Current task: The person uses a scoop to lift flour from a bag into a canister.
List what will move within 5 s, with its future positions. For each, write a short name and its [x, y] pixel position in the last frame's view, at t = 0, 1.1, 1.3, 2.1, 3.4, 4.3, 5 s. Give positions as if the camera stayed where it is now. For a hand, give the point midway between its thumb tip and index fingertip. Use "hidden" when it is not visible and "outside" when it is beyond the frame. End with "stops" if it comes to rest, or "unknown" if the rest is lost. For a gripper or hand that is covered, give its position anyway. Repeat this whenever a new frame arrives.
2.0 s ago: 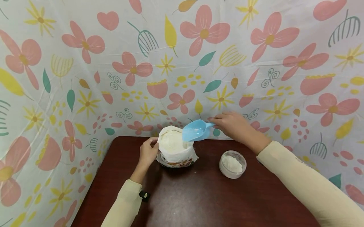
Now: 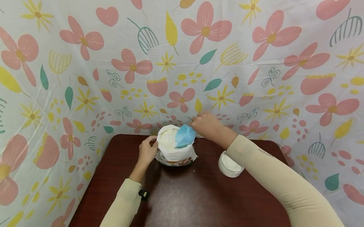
light blue plastic scoop: [185, 136] [182, 137] [181, 136] [178, 136] [183, 135] [185, 134] [192, 133]
right hand: [201, 124] [197, 132] [196, 132] [193, 133] [203, 136] [207, 137] [214, 137]

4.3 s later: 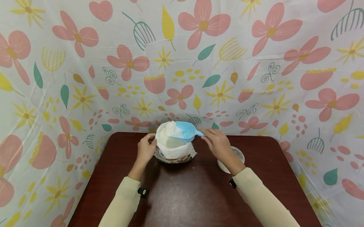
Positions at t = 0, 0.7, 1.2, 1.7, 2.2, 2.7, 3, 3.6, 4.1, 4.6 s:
light blue plastic scoop: [184, 131] [191, 131] [203, 133] [218, 138] [233, 145] [243, 151] [248, 153] stops
right hand: [206, 135] [213, 134] [226, 138] [243, 144] [258, 150] [268, 155] [272, 156] [272, 155] [268, 152] [268, 150]

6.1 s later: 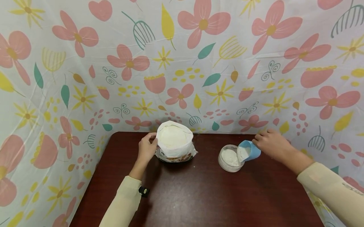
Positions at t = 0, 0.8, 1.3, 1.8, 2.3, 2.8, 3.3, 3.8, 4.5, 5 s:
light blue plastic scoop: [249, 151] [248, 149] [248, 149] [249, 147] [249, 149] [247, 153] [242, 152] [233, 149] [220, 139] [213, 128]
right hand: [265, 142] [263, 141] [263, 141] [268, 141] [270, 148] [270, 157] [265, 161] [255, 159] [245, 147] [239, 132]

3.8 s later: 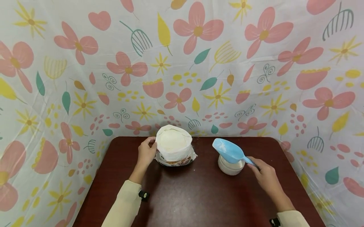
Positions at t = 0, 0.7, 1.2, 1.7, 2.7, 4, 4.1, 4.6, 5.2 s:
light blue plastic scoop: [232, 152] [219, 141] [211, 131] [203, 128] [191, 129] [186, 134] [185, 134] [182, 136] [179, 137]
right hand: [254, 161] [243, 149] [236, 134] [228, 128] [208, 121] [198, 122] [198, 122] [195, 125] [191, 127]

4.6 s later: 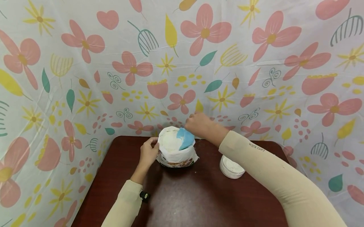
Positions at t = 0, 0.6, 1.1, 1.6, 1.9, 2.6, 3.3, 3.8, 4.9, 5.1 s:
light blue plastic scoop: [185, 137] [182, 139] [183, 138] [185, 136] [186, 136] [186, 135] [193, 136] [206, 136] [238, 145] [243, 149]
right hand: [198, 127] [194, 129] [197, 127] [200, 126] [202, 130] [207, 137] [216, 140] [230, 141] [264, 151] [267, 152]

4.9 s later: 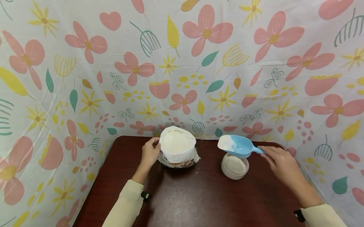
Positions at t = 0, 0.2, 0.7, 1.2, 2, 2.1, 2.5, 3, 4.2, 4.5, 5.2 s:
light blue plastic scoop: [239, 146] [244, 150] [252, 156] [252, 157] [250, 157] [249, 157] [248, 156] [246, 155] [249, 154] [245, 155] [241, 158]
right hand: [266, 152] [269, 153] [276, 156] [272, 155] [267, 150] [266, 150] [264, 149] [263, 147] [271, 153] [270, 160] [264, 166]

